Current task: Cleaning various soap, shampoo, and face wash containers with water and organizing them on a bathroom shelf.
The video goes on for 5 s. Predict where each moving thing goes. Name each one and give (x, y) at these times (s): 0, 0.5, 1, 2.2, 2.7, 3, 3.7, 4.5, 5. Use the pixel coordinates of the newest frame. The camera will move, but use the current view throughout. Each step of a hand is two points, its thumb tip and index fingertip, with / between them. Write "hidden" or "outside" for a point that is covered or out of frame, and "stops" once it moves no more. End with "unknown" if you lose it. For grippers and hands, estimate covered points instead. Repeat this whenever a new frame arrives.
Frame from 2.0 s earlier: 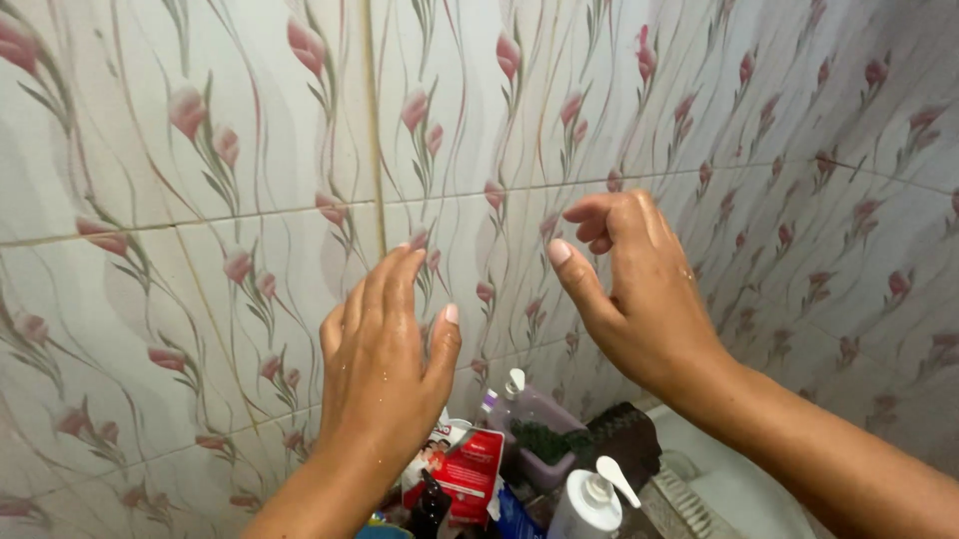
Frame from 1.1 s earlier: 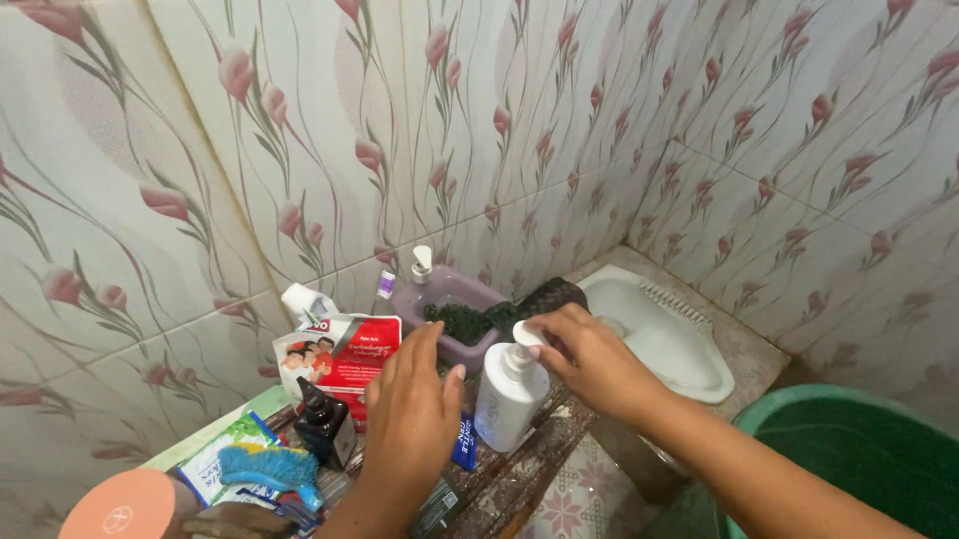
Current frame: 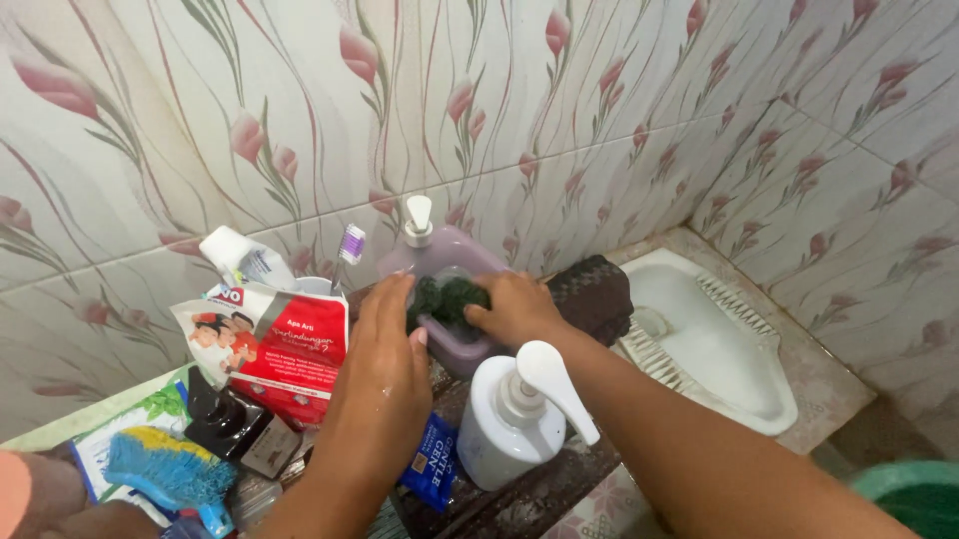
white pump bottle: (511, 424) (511, 424) (511, 424) (499, 434) (505, 437) (504, 444) stops
dark green scrubbing pad: (447, 299) (574, 311) (559, 433) (528, 469) (581, 505) (579, 480) (581, 487) (561, 497) (546, 482)
left hand: (419, 334)/(402, 275) (475, 353)/(473, 312) (465, 372)/(465, 317) (526, 329)/(519, 334) (561, 362)/(534, 370) (583, 387)/(528, 357) (548, 400)/(545, 368) (530, 379)/(533, 341) (535, 370)/(503, 329)
right hand: (472, 322)/(477, 288) (568, 336)/(558, 315) (527, 314)/(549, 343) (547, 406)/(549, 370) (576, 404)/(572, 374) (574, 379)/(585, 353) (563, 392)/(564, 365) (549, 427)/(547, 384) (537, 407)/(562, 380)

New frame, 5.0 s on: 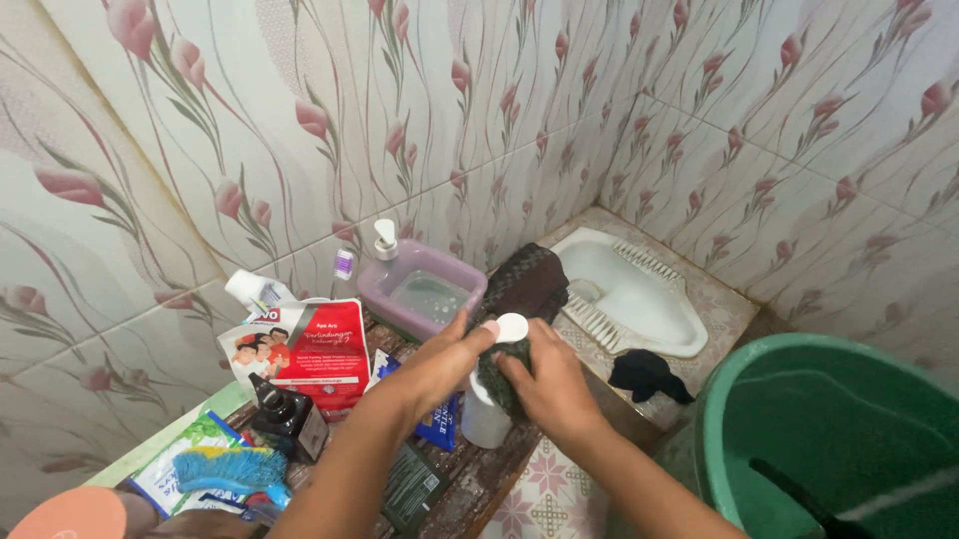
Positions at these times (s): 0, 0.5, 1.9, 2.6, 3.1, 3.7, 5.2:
white pump bottle: (485, 404) (491, 400) (494, 406) (475, 389) (468, 394) (467, 393) (472, 399)
dark green scrubbing pad: (503, 377) (527, 372) (538, 385) (504, 384) (496, 387) (494, 372) (420, 301)
left hand: (492, 329)/(465, 309) (493, 326)/(501, 335) (513, 340)/(512, 363) (487, 314)/(463, 324) (448, 317)/(455, 364) (440, 318)/(456, 369) (443, 316)/(464, 348)
right hand: (500, 358)/(515, 335) (524, 331)/(517, 315) (558, 339)/(550, 345) (501, 369)/(502, 351) (485, 375)/(489, 355) (500, 338)/(497, 334) (475, 257)/(466, 249)

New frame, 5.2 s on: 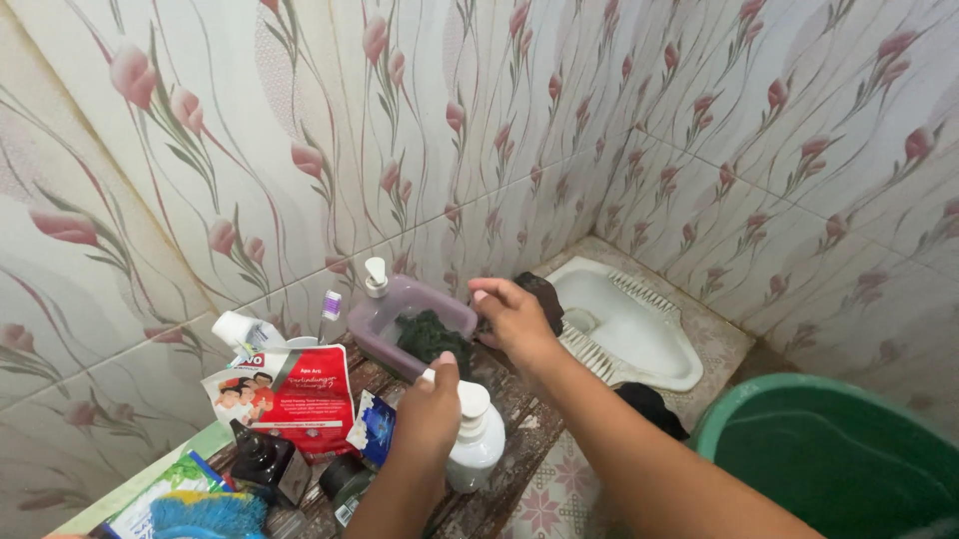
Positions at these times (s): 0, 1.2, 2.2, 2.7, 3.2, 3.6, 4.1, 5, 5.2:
white pump bottle: (475, 443) (497, 433) (497, 433) (497, 433) (497, 433) (497, 433) (497, 433) (520, 435) (517, 432)
black water dipper: outside outside outside outside outside (847, 477) (772, 342) (682, 309) (681, 310)
left hand: (447, 358)/(467, 390) (525, 363)/(500, 326) (798, 501)/(786, 456) (801, 495)/(788, 449) (780, 485)/(764, 439) (731, 442)/(717, 397) (531, 394)/(503, 338) (519, 358)/(528, 361) (510, 350)/(526, 364)
right hand: (479, 296)/(470, 287) (611, 380)/(610, 383) outside outside outside/(836, 508) (845, 505)/(839, 506) (704, 358)/(696, 344) (624, 331)/(662, 272) (622, 330)/(655, 274)

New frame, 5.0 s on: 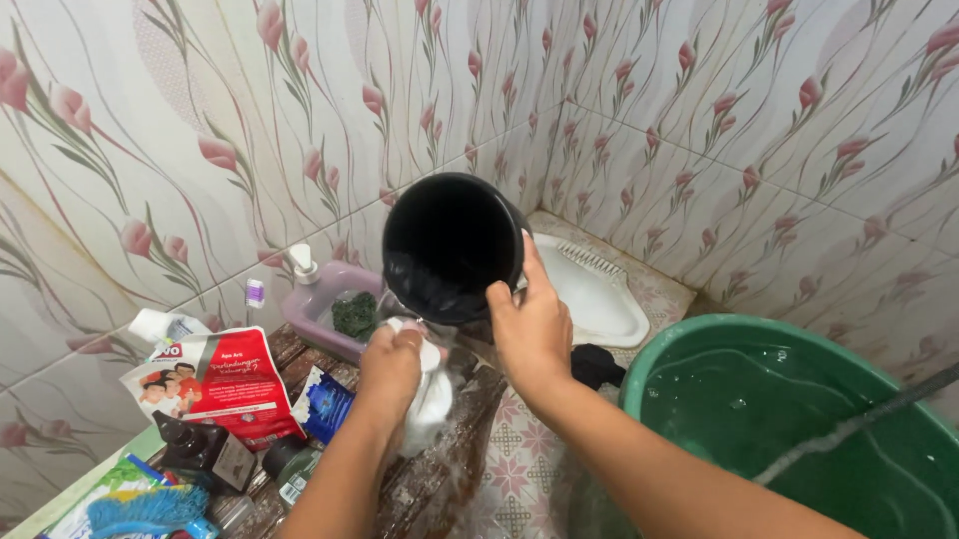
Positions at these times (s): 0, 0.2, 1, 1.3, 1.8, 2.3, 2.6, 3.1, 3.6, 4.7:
white pump bottle: (427, 401) (425, 399) (432, 388) (428, 388) (429, 380) (403, 376) (403, 376) (403, 376) (403, 376) (418, 376)
black water dipper: (453, 249) (448, 249) (479, 265) (469, 256) (449, 221) (455, 223) (467, 239) (454, 231) (436, 219) (461, 194)
left hand: (415, 328)/(428, 331) (408, 322)/(428, 334) (403, 313)/(433, 327) (399, 315)/(412, 325) (390, 305)/(401, 301) (413, 258)/(394, 264) (430, 257)/(411, 264) (422, 250)/(400, 261) (362, 259)/(371, 278) (378, 330)/(383, 319)
right hand: (496, 289)/(529, 232) (493, 288)/(522, 235) (525, 300)/(554, 256) (517, 293)/(547, 245) (501, 263)/(528, 235) (519, 265)/(512, 275) (523, 287)/(508, 279) (529, 290)/(493, 293) (466, 267)/(466, 288) (473, 249)/(468, 264)

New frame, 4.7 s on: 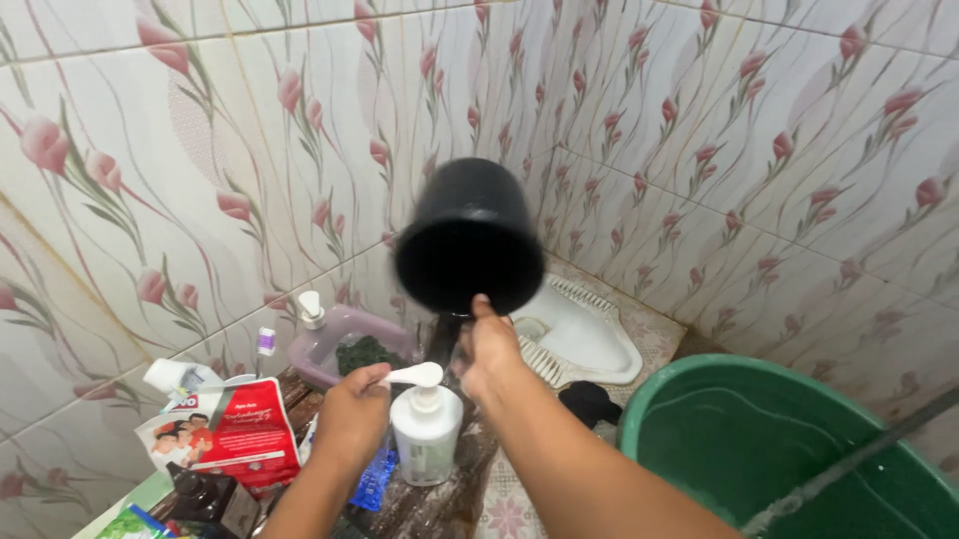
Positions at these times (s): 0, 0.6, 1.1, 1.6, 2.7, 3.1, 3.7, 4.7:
white pump bottle: (426, 433) (386, 416) (386, 416) (386, 416) (386, 404) (255, 335) outside hidden
black water dipper: (469, 246) (671, 355) (804, 519) (804, 519) (804, 519) hidden hidden hidden
left hand: (384, 383)/(389, 371) (499, 365)/(497, 332) (674, 396)/(629, 332) (483, 367)/(476, 331) (338, 420)/(348, 375) (143, 364)/(144, 258) unknown
right hand: (479, 298)/(474, 312) (682, 386)/(729, 388) (769, 400)/(825, 376) (588, 353)/(595, 353) (375, 420)/(393, 336) (202, 338)/(232, 217) unknown

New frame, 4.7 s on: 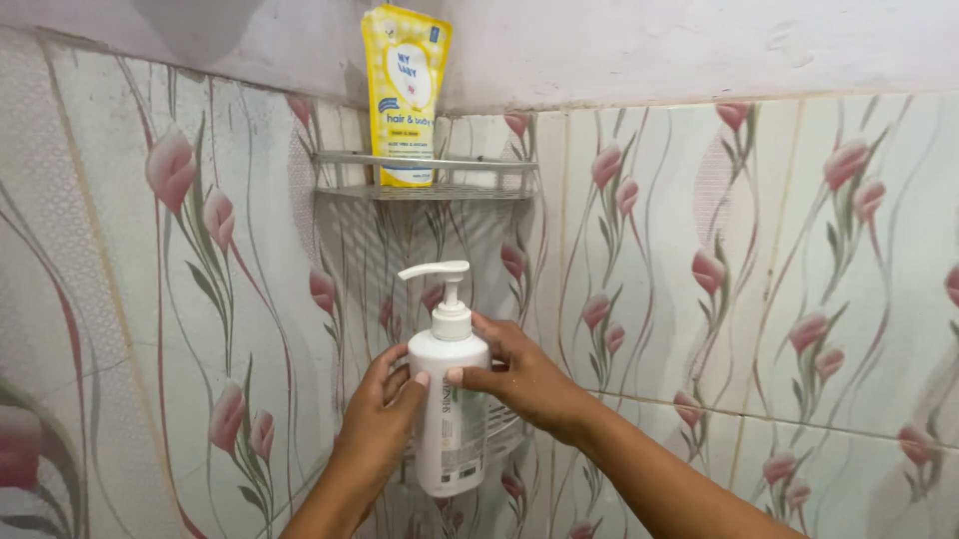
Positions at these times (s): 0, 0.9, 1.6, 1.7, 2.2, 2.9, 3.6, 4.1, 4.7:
white pump bottle: (448, 407) (420, 408) (417, 415) (409, 411) (404, 401) (432, 372) (432, 372) (432, 372) hidden
left hand: (420, 375)/(410, 348) (401, 414)/(387, 382) (394, 455)/(394, 421) (388, 458)/(388, 426) (397, 478)/(387, 431) (436, 431)/(403, 383) (632, 477)/(584, 407) outside/(709, 528) outside
right hand: (450, 376)/(462, 316) (425, 371)/(435, 336) (421, 460)/(450, 403) (413, 455)/(433, 401) (425, 441)/(435, 406) (518, 386)/(522, 362) (757, 442)/(761, 420) outside outside

